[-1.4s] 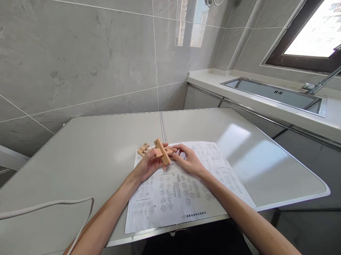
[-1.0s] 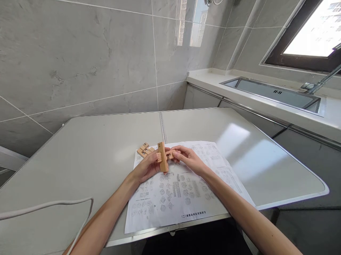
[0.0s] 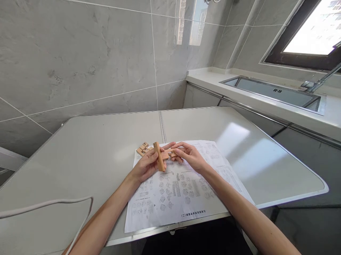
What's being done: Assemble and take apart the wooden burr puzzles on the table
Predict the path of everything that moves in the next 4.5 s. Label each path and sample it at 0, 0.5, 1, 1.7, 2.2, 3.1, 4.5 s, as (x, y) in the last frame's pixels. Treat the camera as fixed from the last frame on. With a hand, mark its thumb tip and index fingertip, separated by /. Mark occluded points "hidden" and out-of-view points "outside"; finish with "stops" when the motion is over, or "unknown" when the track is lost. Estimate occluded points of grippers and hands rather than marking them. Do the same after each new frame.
flat wooden slat with closed slot: (159, 157) (158, 155) (154, 153) (172, 159) (172, 167) (171, 168) hidden
flat notched wooden slat marked 2: (168, 154) (168, 155) (167, 154) (173, 147) (172, 149) (172, 155) (156, 146)
left hand: (159, 154)/(164, 152) (158, 152)/(162, 153) (152, 146)/(157, 150) (174, 162)/(176, 159) (176, 168)/(174, 168) (177, 172)/(174, 153) (165, 161)/(171, 165)
right hand: (175, 149)/(172, 151) (174, 149)/(172, 150) (175, 147)/(172, 149) (179, 144)/(178, 146) (178, 146)/(177, 149) (177, 150)/(171, 153) (178, 150)/(174, 151)

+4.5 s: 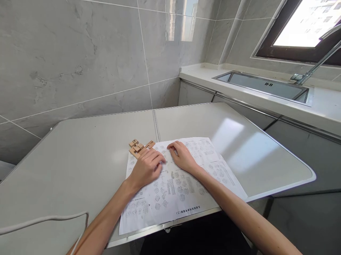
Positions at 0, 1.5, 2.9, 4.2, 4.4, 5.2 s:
short notched wooden block, numbered: (134, 152) (134, 152) hidden (130, 146) (133, 146) (159, 162)
short notched wooden block: (136, 148) (136, 148) hidden (133, 145) (136, 144) (164, 160)
short notched wooden block: (138, 145) (138, 145) hidden (137, 145) (139, 143) (170, 160)
left hand: (158, 161)/(165, 165) (158, 166)/(161, 174) (143, 144)/(143, 142) (141, 145)/(133, 137) (144, 144)/(135, 136) (173, 165)/(170, 146)
right hand: (172, 149)/(168, 151) (172, 150)/(168, 151) (172, 151)/(168, 152) (172, 151)/(168, 152) (171, 151)/(167, 152) (164, 151)/(159, 157)

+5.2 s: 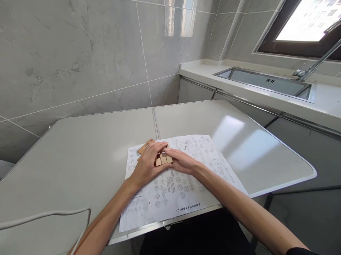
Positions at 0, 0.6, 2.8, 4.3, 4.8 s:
short notched wooden block, numbered: (158, 160) (163, 151) (164, 154) (163, 148) (163, 148)
short notched wooden block: (164, 159) (169, 149) (171, 155) (164, 153) (164, 153)
short notched wooden block: (169, 158) (174, 145) (177, 161) (177, 155) (175, 155)
left hand: (172, 163)/(169, 144) (170, 161)/(163, 141) (169, 160)/(170, 147) (170, 161)/(165, 143) (171, 160)/(164, 146)
right hand: (163, 149)/(159, 155) (170, 138)/(162, 144) (169, 142)/(171, 164) (168, 141)/(173, 158) (169, 140)/(173, 158)

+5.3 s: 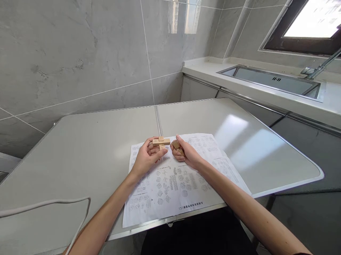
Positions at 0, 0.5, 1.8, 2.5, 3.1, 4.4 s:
short notched wooden block, numbered: (161, 142) (158, 140) (153, 137) (154, 137) (160, 140) (161, 146)
short notched wooden block: (161, 145) (159, 144) (154, 142) (155, 142) (162, 146) (165, 151)
short notched wooden block: (176, 145) (176, 144) (173, 142) (165, 143) (167, 146) (166, 146)
left hand: (167, 149)/(161, 140) (166, 147)/(158, 139) (162, 143)/(153, 136) (163, 144)/(153, 135) (169, 151)/(159, 137) (172, 156)/(164, 142)
right hand: (175, 134)/(174, 150) (176, 136)/(173, 145) (172, 139)/(171, 139) (169, 143)/(164, 148) (171, 142)/(170, 145) (168, 149)/(170, 149)

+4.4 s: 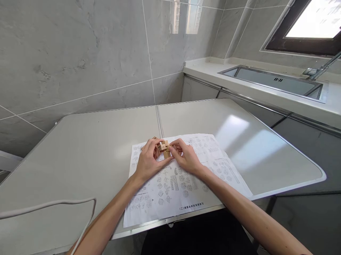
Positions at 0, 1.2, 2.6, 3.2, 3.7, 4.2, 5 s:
flat wooden slat with closed slot: hidden hidden hidden (157, 156) (156, 156) (159, 161) (157, 163)
flat notched wooden slat marked 2: hidden hidden (153, 142) (152, 142) (152, 142) (159, 145) (153, 137)
short notched wooden block, numbered: (163, 147) (161, 145) (202, 132) stops
short notched wooden block: (166, 152) (164, 149) (200, 130) stops
short notched wooden block: (167, 146) (167, 145) (199, 134) stops
left hand: (173, 156)/(165, 142) (171, 153)/(164, 139) (162, 149)/(152, 138) (154, 145)/(148, 142) (152, 144)/(149, 149) (156, 145)/(154, 153) (146, 138)/(148, 148)
right hand: (170, 149)/(171, 149) (170, 144)/(172, 153) (199, 129)/(198, 136) (199, 132)/(199, 134) (193, 132)/(195, 135) (180, 136)/(184, 140) (162, 161)/(160, 157)

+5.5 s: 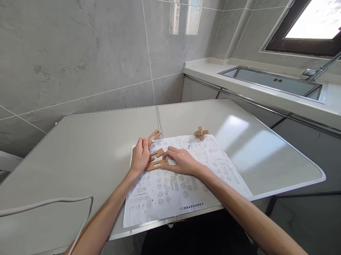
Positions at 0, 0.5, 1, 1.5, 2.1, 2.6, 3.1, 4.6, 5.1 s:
flat wooden slat with closed slot: (157, 165) (158, 167) (159, 155) (172, 136) (171, 135) (168, 139) (163, 145) (149, 135) (149, 134)
flat notched wooden slat marked 2: (153, 137) (153, 135) (151, 133) (164, 140) (165, 141) (162, 143) (165, 141) (150, 132) (148, 129)
left hand: (147, 138)/(149, 148) (146, 138)/(147, 148) (144, 136)/(146, 147) (161, 142)/(163, 146) (162, 143)/(163, 146) (163, 144)/(163, 148) (163, 143)/(162, 150) (152, 137)/(153, 142) (152, 137)/(154, 139)
right hand: (162, 168)/(164, 160) (162, 171)/(166, 163) (165, 154)/(169, 157) (177, 137)/(176, 142) (175, 142)/(169, 134) (174, 147)/(167, 135) (171, 151)/(161, 141) (166, 155)/(160, 148) (165, 159)/(160, 154)

